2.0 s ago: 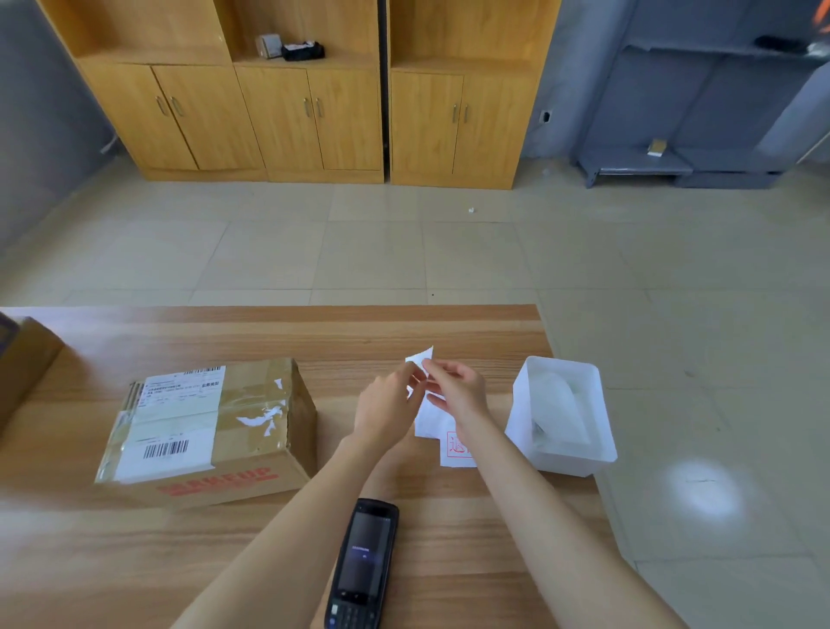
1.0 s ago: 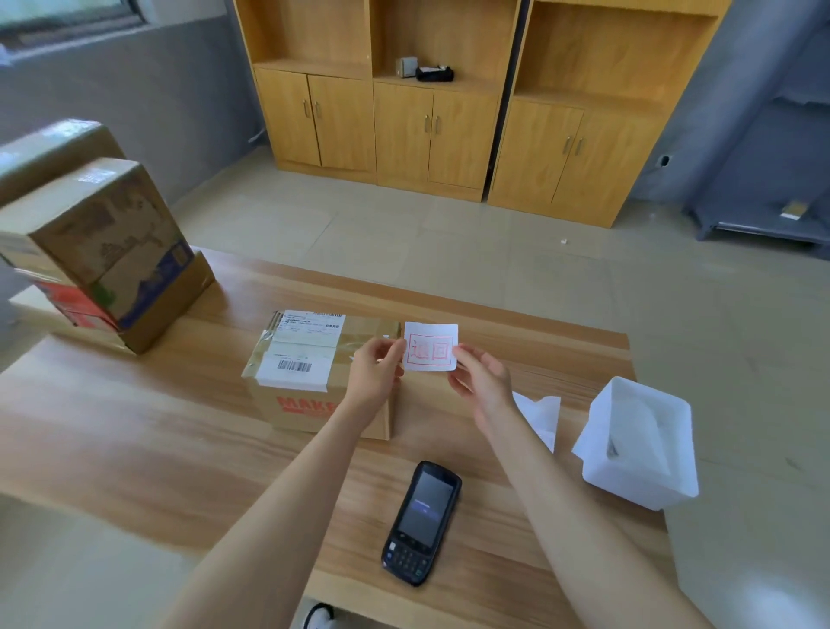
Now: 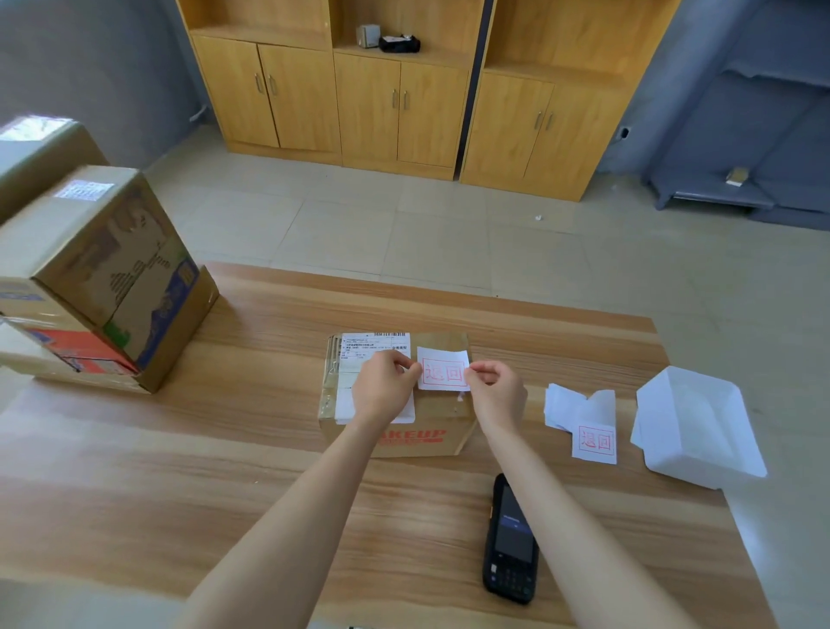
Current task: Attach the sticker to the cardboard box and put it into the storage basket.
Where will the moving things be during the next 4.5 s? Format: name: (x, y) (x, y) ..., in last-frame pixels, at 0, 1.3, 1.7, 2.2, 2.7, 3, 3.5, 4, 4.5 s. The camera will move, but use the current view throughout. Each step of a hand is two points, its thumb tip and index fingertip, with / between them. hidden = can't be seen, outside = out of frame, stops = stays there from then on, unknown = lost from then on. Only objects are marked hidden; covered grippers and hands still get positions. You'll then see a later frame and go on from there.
brown cardboard box with red MAKEUP lettering: (399, 396) (399, 396) (399, 396) (399, 396) (399, 392) (396, 391) (304, 408) (126, 529) outside
white sticker with red stamp: (444, 370) (447, 366) (439, 373) (440, 373) (440, 373) (438, 372) (347, 375) (177, 461) outside
left hand: (413, 363)/(416, 369) (427, 389)/(430, 340) (411, 383)/(412, 342) (405, 370)/(396, 338) (330, 360)/(333, 368) (326, 359)/(340, 372) (207, 396)/(231, 399) outside/(3, 570) outside
right hand: (469, 368)/(470, 367) (434, 377)/(434, 347) (451, 376)/(452, 346) (464, 370)/(469, 342) (464, 361)/(468, 360) (461, 360)/(458, 368) (364, 358)/(366, 364) (183, 447)/(187, 434) outside

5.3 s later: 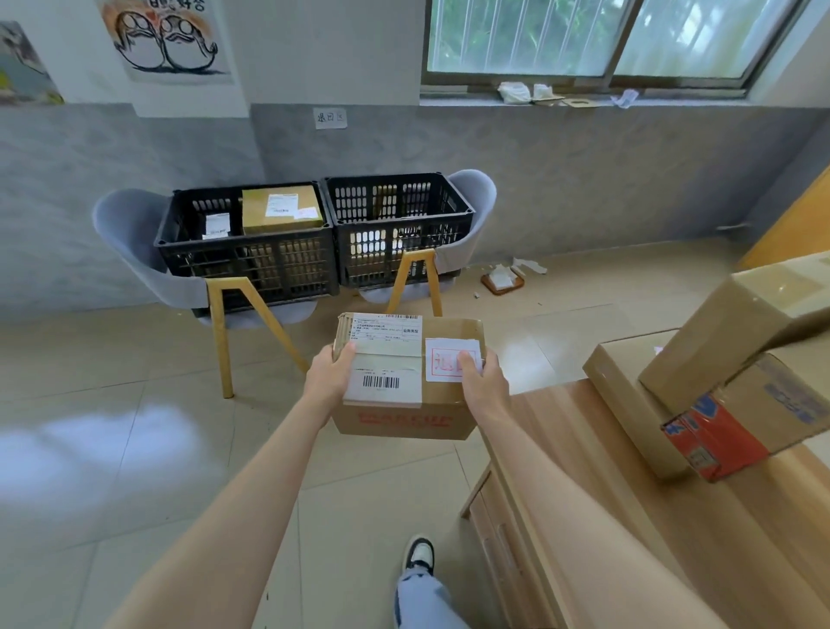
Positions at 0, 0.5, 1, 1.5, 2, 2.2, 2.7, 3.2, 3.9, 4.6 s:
brown cardboard box with red MAKEUP lettering: (409, 374) (401, 269) (399, 213) (391, 163) (418, 145) (428, 140) (436, 155) (433, 184) (431, 207) (431, 197)
white sticker with red stamp: (453, 359) (436, 260) (428, 210) (416, 167) (436, 151) (443, 147) (447, 164) (439, 195) (434, 217) (433, 206)
left hand: (349, 340)/(347, 346) (356, 243)/(350, 253) (365, 193)/(361, 204) (373, 153)/(372, 162) (403, 135)/(397, 140) (413, 129)/(406, 133) (424, 149)/(418, 151) (426, 181)/(423, 182) (428, 203)/(425, 202) (426, 195)/(425, 191)
right hand: (468, 351)/(469, 346) (446, 252)/(448, 255) (437, 205)/(442, 209) (427, 168)/(433, 173) (446, 155)/(453, 160) (452, 151)/(458, 157) (449, 166)/(459, 172) (437, 200)/(448, 207) (430, 221)/(442, 230) (433, 212)/(450, 224)

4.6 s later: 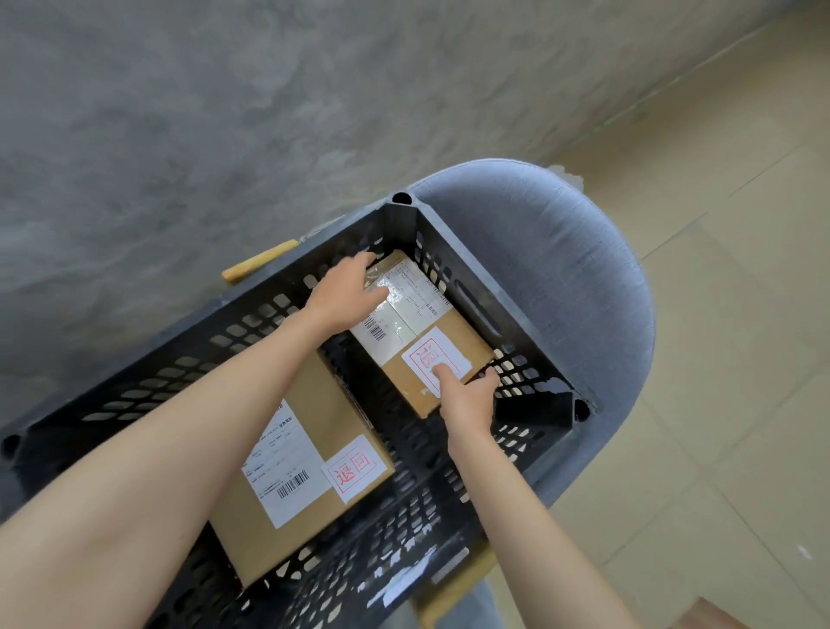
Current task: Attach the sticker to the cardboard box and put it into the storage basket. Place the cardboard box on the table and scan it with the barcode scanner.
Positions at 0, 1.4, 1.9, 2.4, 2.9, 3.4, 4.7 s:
brown cardboard box with red MAKEUP lettering: (419, 331) (413, 348) stops
white sticker with red stamp: (436, 361) outside hidden hidden hidden hidden hidden
left hand: (386, 285)/(373, 250) outside unknown
right hand: (436, 367)/(488, 362) outside unknown

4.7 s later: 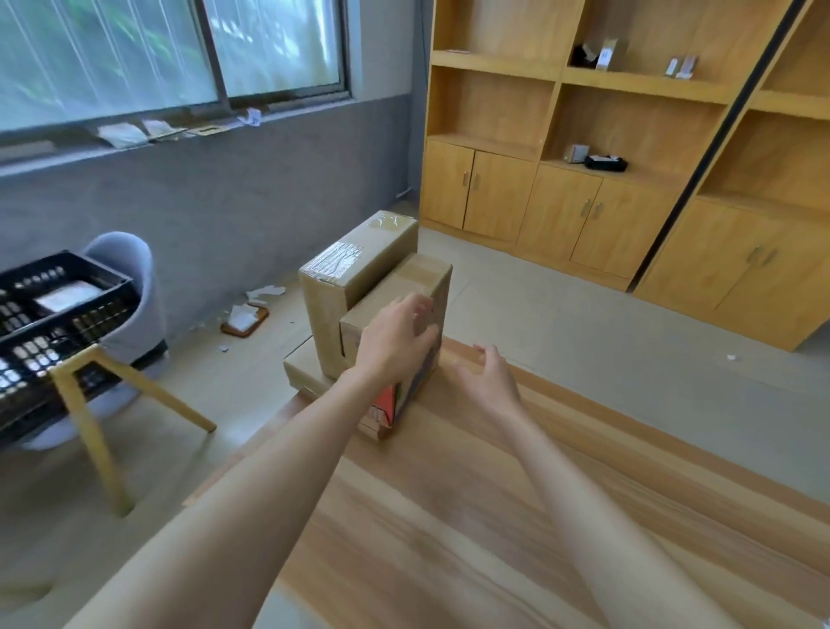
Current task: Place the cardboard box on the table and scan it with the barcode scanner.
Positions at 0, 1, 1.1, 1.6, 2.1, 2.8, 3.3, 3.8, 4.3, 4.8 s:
cardboard box with blue and red print: (405, 324) (401, 333) (403, 336) (439, 347) (450, 367) (565, 468) (601, 506) (612, 519) stops
left hand: (435, 320)/(430, 295) (383, 334)/(354, 318) (388, 335)/(362, 320) (416, 352)/(422, 359) (426, 372)/(419, 358) (516, 479)/(503, 459) (557, 534)/(533, 485) (573, 551)/(541, 494) (573, 550)/(542, 500) (567, 579)/(524, 520)
right hand: (455, 356)/(475, 341) (400, 332)/(430, 314) (405, 334)/(435, 318) (430, 349)/(479, 352) (462, 374)/(499, 373) (631, 511)/(622, 508) (645, 586)/(664, 563) (649, 602)/(661, 570) (646, 590)/(672, 583) outside/(742, 628)

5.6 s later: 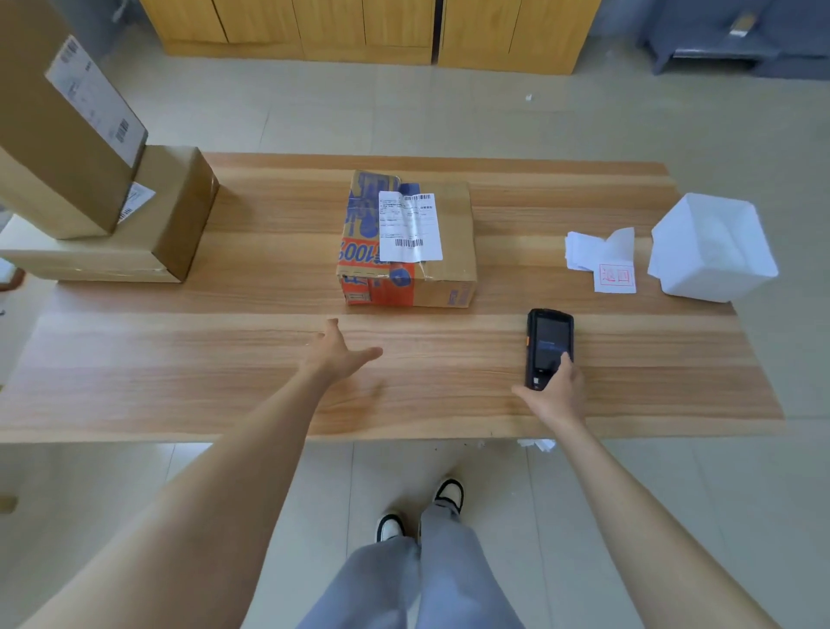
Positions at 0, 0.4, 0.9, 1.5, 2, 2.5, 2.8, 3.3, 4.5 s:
black handheld barcode scanner: (549, 350) (548, 351) (545, 339) (497, 262) (443, 289) (434, 291) (431, 291) (448, 280) (552, 355)
left hand: (381, 346)/(330, 320) (383, 354)/(336, 327) (397, 346)/(345, 320) (396, 321)/(341, 295) (387, 327)/(332, 299) (380, 326)/(323, 299) (380, 326)/(324, 299) (374, 320)/(321, 297) (422, 340)/(379, 311)
right hand: (512, 386)/(567, 355) (517, 380)/(573, 367) (510, 352)/(525, 349) (477, 274)/(479, 275) (423, 303)/(438, 295) (415, 306)/(424, 302) (415, 304)/(419, 303) (426, 291)/(444, 287) (527, 376)/(546, 368)

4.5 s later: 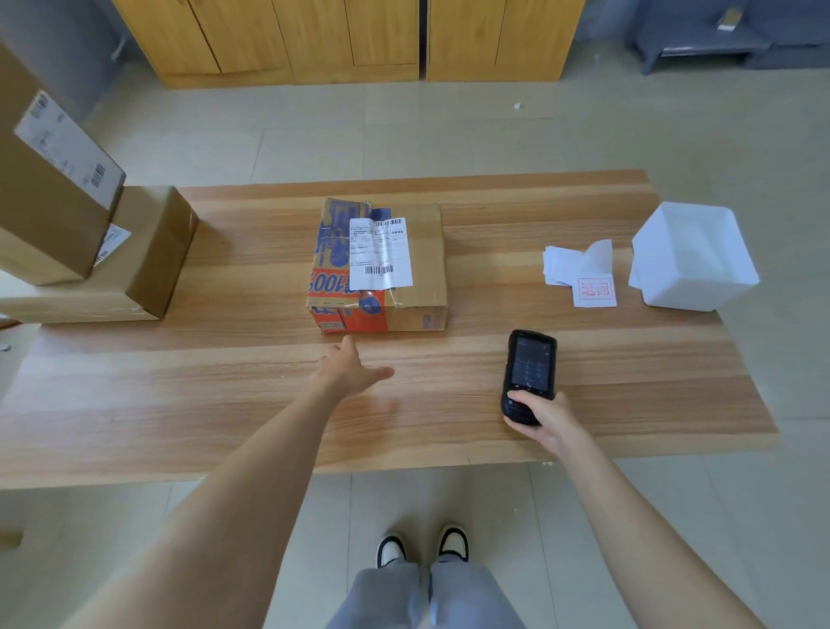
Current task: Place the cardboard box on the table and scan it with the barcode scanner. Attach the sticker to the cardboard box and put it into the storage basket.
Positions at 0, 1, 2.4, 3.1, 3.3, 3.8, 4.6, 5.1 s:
white sticker with red stamp and backing paper: (594, 288) (594, 288) (592, 287) (580, 278) (588, 241) (550, 212) (547, 205) (553, 200)
left hand: (394, 368)/(352, 340) (411, 328)/(387, 294) (559, 273)/(534, 253) (549, 262)/(529, 238) (562, 232)/(542, 207) (553, 193)/(546, 171) (555, 166)/(549, 160) (559, 160)/(555, 155)
right hand: (503, 400)/(525, 389) (515, 346)/(540, 309) (599, 278)/(608, 258) (605, 259)/(602, 236) (621, 221)/(600, 193) (588, 171)/(552, 179) (560, 173)/(544, 170) (561, 165)/(548, 173)

